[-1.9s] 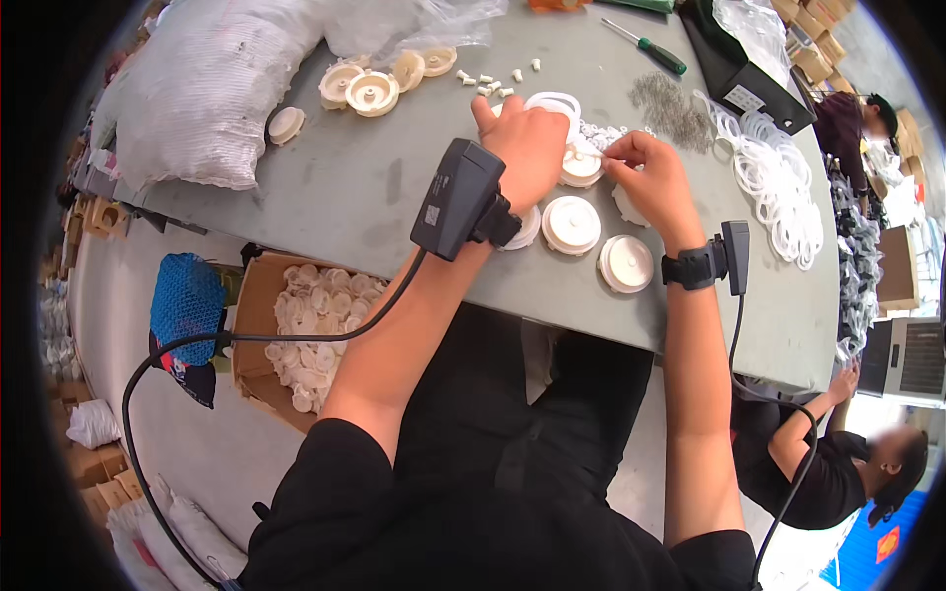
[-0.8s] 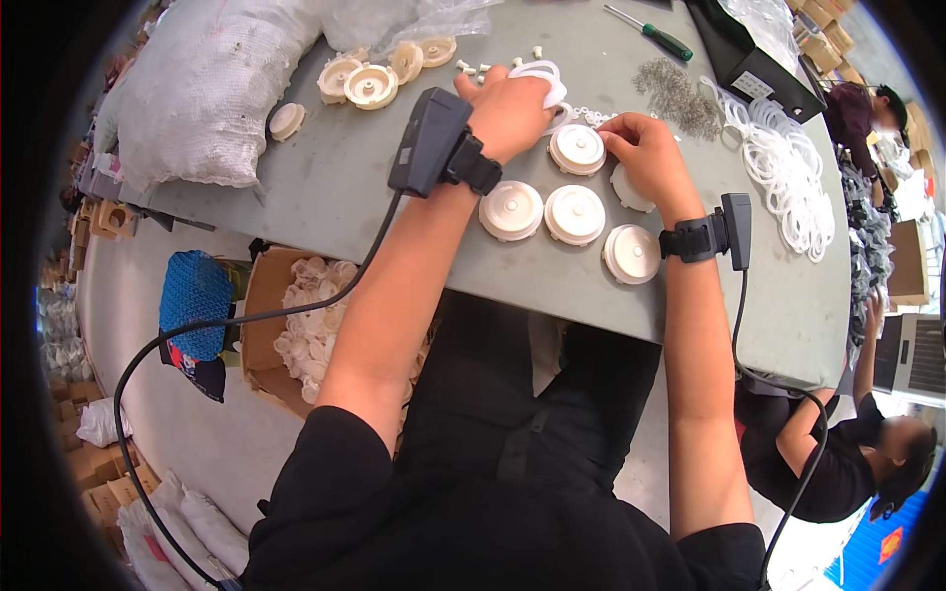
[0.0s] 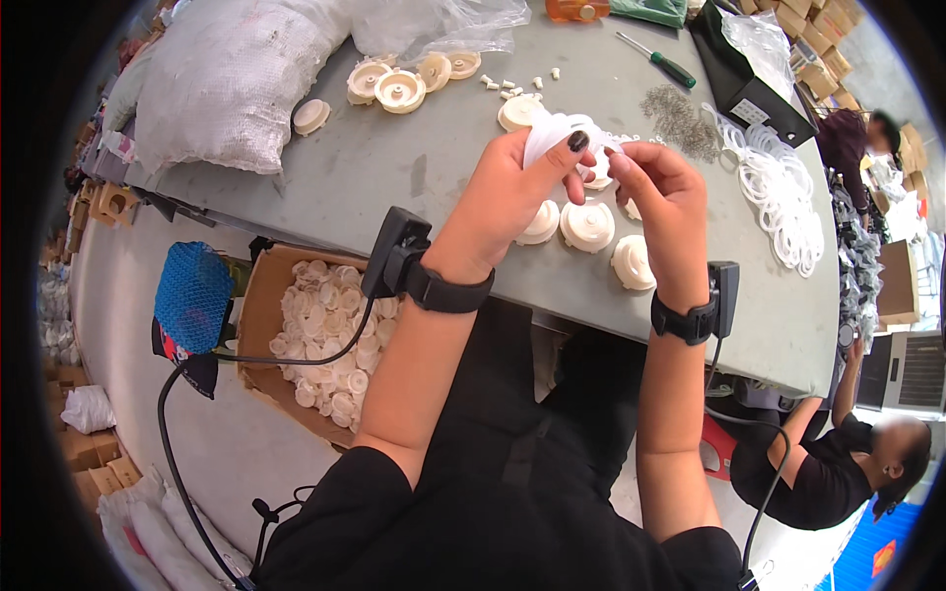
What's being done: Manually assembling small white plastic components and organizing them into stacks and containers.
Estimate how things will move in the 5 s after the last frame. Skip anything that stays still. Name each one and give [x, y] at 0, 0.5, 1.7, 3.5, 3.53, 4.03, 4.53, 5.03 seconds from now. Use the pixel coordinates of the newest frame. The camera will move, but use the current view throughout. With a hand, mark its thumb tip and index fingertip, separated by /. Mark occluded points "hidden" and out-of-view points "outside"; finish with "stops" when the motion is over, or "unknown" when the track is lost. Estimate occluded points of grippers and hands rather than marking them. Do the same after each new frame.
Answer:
bundle of white rings: [562, 134] [582, 173] [566, 112] [489, 101] [490, 101] [484, 91] [479, 87] [490, 85]
round white plastic cap: [520, 114] [520, 114] [520, 114] [520, 114] [520, 114] [516, 116] [577, 104] [597, 153]
thin white ring: hidden hidden [618, 135] [529, 128] [527, 129] [525, 120] hidden hidden
left hand: [583, 145]/[589, 158] [599, 199]/[584, 199] [582, 137]/[569, 137] [507, 120]/[496, 113] [507, 121]/[495, 115] [498, 107]/[490, 101] stops
right hand: [614, 162]/[609, 157] [664, 210]/[658, 208] [645, 152]/[645, 152] [549, 118]/[550, 115] [548, 119]/[548, 115] [539, 109]/[544, 105] [596, 136]/[598, 100] [612, 176]/[613, 133]

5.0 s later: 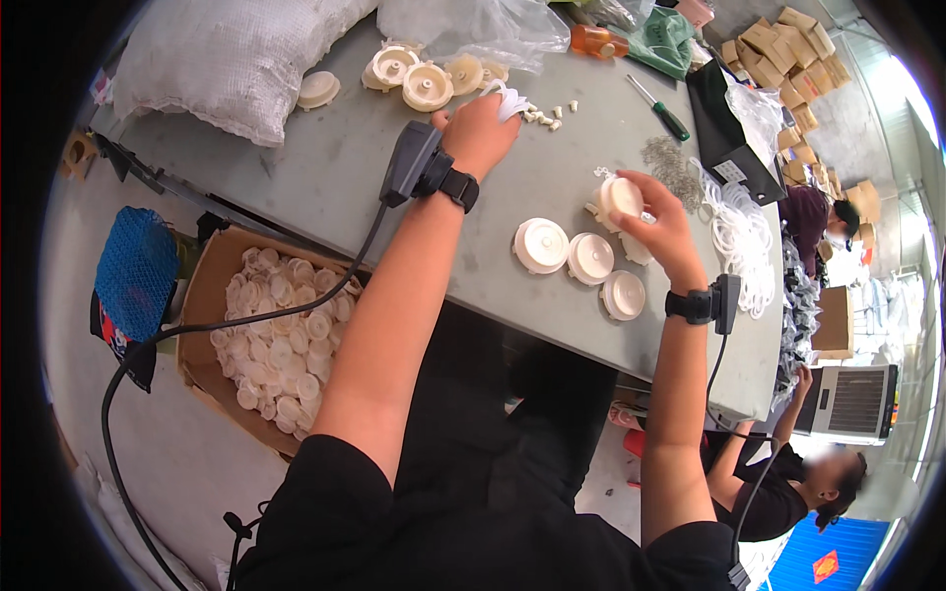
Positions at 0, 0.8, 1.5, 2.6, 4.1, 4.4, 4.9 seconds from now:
bundle of white rings: [507, 100] [508, 101] [508, 99] [487, 95] [487, 97] [489, 92] [493, 92]
round white plastic cap: [605, 213] [596, 195] [655, 204] hidden hidden hidden hidden
round white plastic cap: [624, 294] [624, 294] [624, 294] [624, 294] [649, 281] [629, 212] [634, 197]
round white plastic cap: [639, 245] [639, 245] [639, 245] [639, 245] [639, 245] [639, 245] [612, 192]
round white plastic cap: [622, 199] [579, 175] [664, 247] hidden hidden hidden hidden
left hand: [512, 120]/[506, 115] [517, 125]/[506, 121] [515, 121]/[503, 116] [506, 104]/[513, 103] [499, 101]/[508, 98] [503, 100]/[514, 97] [507, 102]/[519, 97]
right hand: [616, 217]/[620, 176] [578, 201]/[584, 165] [692, 209]/[636, 187] [529, 258]/[562, 218] [628, 270]/[678, 239] [613, 228]/[634, 191] [619, 214]/[639, 186]

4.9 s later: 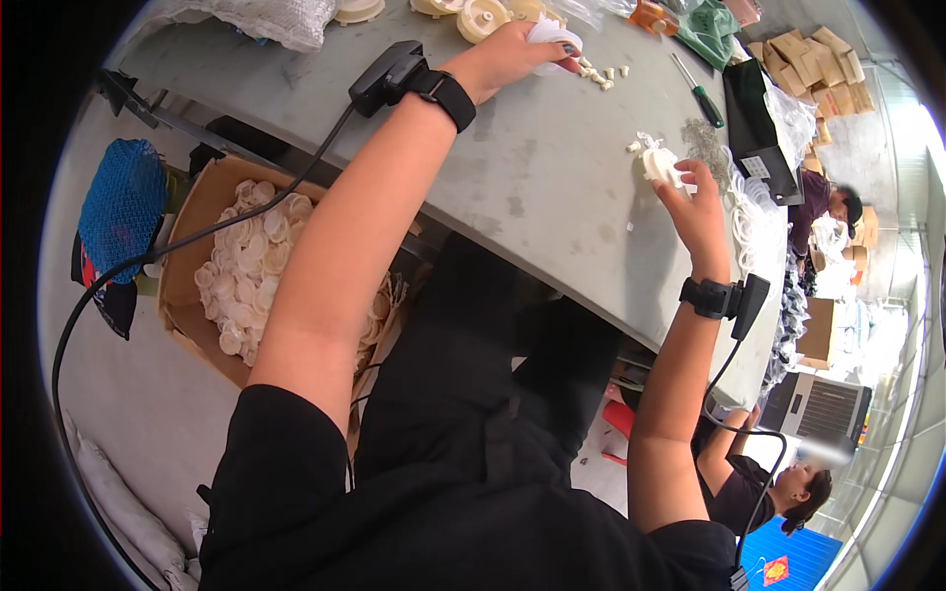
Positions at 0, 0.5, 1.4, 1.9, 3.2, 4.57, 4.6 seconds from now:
bundle of white rings: [554, 40] [557, 43] [571, 45] [553, 50] [702, 250] stops
round white plastic cap: [670, 173] [664, 165] [500, 323] hidden hidden hidden hidden
round white plastic cap: [655, 164] [647, 162] [458, 330] hidden hidden hidden hidden
round cream plastic cap: outside outside outside outside [427, 4] [521, 131] [521, 131]
round cream plastic cap: [482, 19] [482, 19] [482, 19] [482, 19] [476, 23] [571, 185] [572, 185]
left hand: [569, 53]/[580, 51] [572, 52]/[582, 53] [587, 58]/[595, 61] [569, 60]/[571, 71] [486, 43]/[478, 18] [572, 212]/[597, 160] [572, 211]/[599, 157]
right hand: [655, 187]/[677, 164] [651, 180]/[670, 155] [516, 350]/[488, 278] [379, 347]/[367, 327] [714, 251]/[713, 241] stops

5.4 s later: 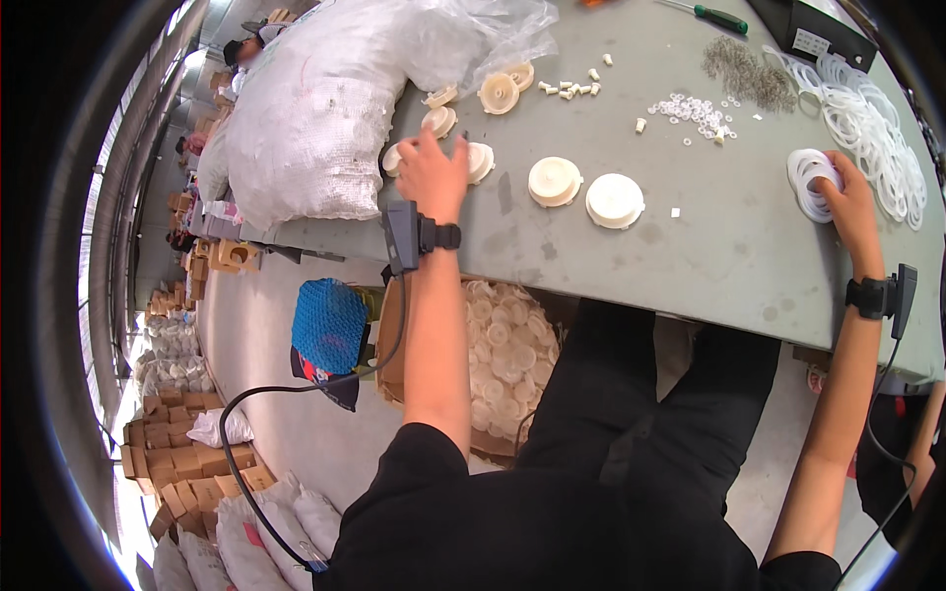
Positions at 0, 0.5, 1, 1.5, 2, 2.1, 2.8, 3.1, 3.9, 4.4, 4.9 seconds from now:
round cream plastic cap: [393, 160] [393, 160] [393, 160] [393, 160] [393, 160] [393, 160] hidden hidden [460, 131] [487, 126] [526, 124]
round cream plastic cap: [554, 182] [554, 182] [554, 182] [554, 182] [554, 182] [554, 182] [554, 182] [554, 182] [554, 182] [603, 192] [651, 210]
round cream plastic cap: [615, 201] [615, 201] [615, 201] [615, 201] [615, 201] [615, 201] [615, 201] [615, 201] [615, 201] [661, 204] [707, 216]
round cream plastic cap: [498, 93] [498, 93] [498, 93] [500, 92] [580, 139] [580, 139] [580, 139] [580, 139] [580, 139] [596, 146] [651, 160]
round cream plastic cap: [519, 75] [519, 75] [519, 75] [519, 75] [519, 75] [519, 75] [516, 118] [535, 127] [535, 127] [557, 119] [599, 127]
round cream plastic cap: [476, 161] [523, 186] [523, 186] [523, 186] [523, 186] [523, 186] [523, 186] [523, 186] [523, 186] [552, 210] [603, 224]
round cream plastic cap: [438, 123] [483, 142] [482, 165] [482, 165] [482, 165] [482, 165] [482, 165] [482, 165] [482, 165] [519, 184] [567, 193]
round cream plastic cap: [440, 96] [440, 96] [444, 103] [448, 118] [453, 137] [453, 137] [453, 137] [453, 137] [497, 144] [522, 145] [562, 149]
left hand: [460, 141]/[428, 128] [472, 133]/[460, 120] [434, 105]/[431, 103] [486, 99]/[478, 93] [527, 113]/[527, 112] [522, 114]/[515, 100] [498, 102]/[511, 102] [443, 113]/[440, 102] [481, 153]/[486, 129] [555, 179]/[544, 131] unknown

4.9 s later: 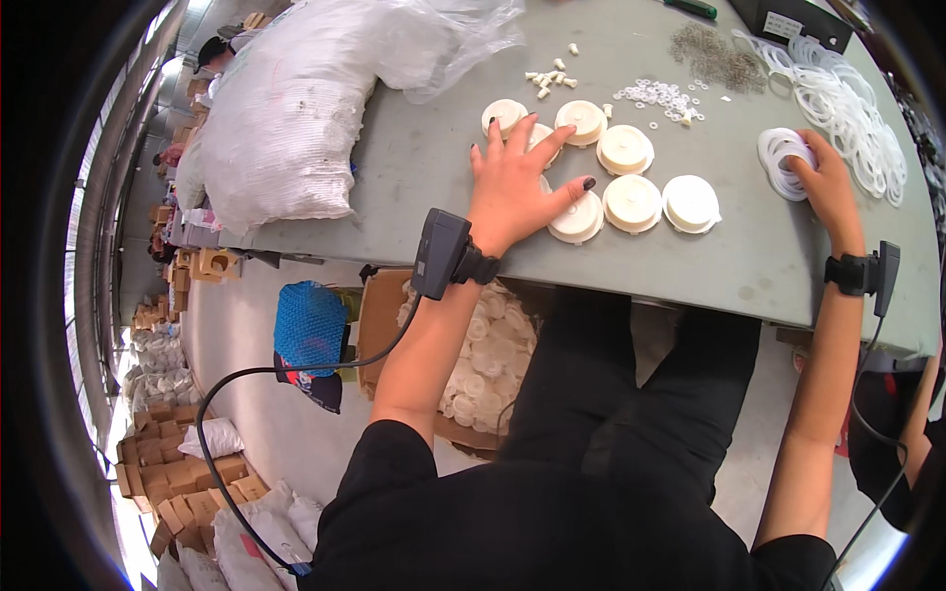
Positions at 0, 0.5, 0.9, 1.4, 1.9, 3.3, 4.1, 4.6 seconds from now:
round cream plastic cap: [495, 116] [535, 114] stops
round cream plastic cap: [618, 194] [668, 212] [670, 222] stops
round cream plastic cap: [677, 198] [721, 209] stops
round cream plastic cap: [616, 145] [662, 157] [653, 148] stops
round cream plastic cap: [567, 117] [614, 126] [610, 119] stops
round cream plastic cap: [564, 207] [613, 220] [602, 235] stops
round cream plastic cap: [532, 181] [573, 188] [554, 197] stops
round cream plastic cap: [530, 140] [573, 145] stops
thin white ring: hidden hidden [793, 133] [757, 227] [745, 230] [733, 206] stops
right hand: [794, 158]/[791, 142] [795, 151]/[797, 142] [805, 136]/[800, 139] [767, 224]/[758, 221] [771, 227]/[768, 231] [761, 203]/[761, 195] [760, 188]/[761, 183] [795, 166]/[803, 159]

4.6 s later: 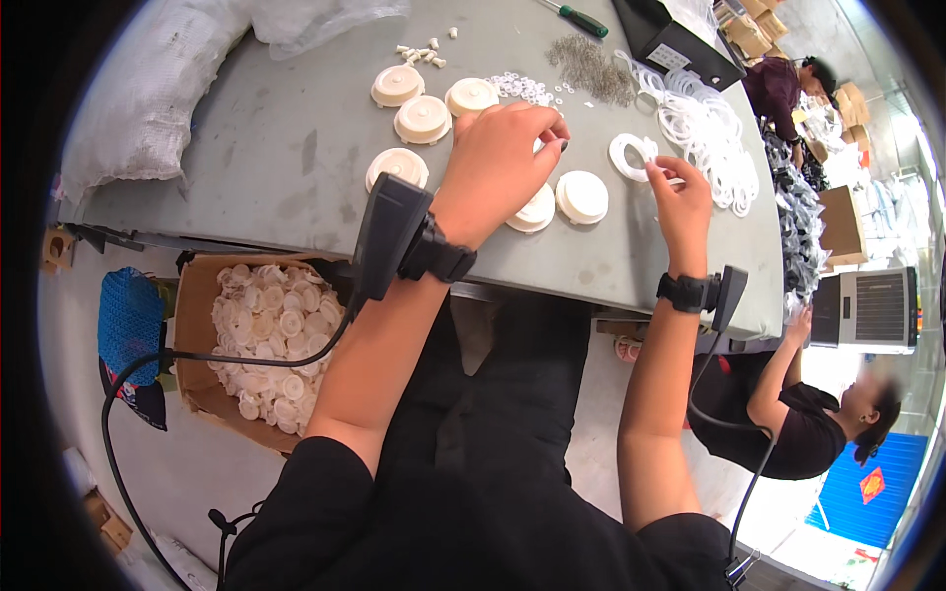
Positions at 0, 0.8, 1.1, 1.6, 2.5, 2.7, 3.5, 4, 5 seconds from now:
thin white ring: hidden [604, 164] [587, 206] [541, 193] [542, 196] [545, 195] [546, 200] hidden hidden
thin white ring: hidden [535, 126] [493, 125] hidden hidden hidden hidden [534, 186] [472, 201]
left hand: [553, 144]/[553, 137] [515, 105]/[539, 114] [465, 112]/[501, 102] [507, 166]/[517, 139] [517, 171]/[518, 170] [514, 174]/[510, 171] [511, 183]/[508, 174] [529, 167]/[559, 156] [447, 218]/[441, 188]
right hand: [645, 170]/[653, 167] [647, 168]/[623, 153] [615, 181]/[582, 171] [556, 200]/[557, 190] [569, 179]/[565, 162] [575, 174]/[569, 168] [580, 194]/[567, 188] [560, 179]/[550, 163] [499, 222]/[507, 183]

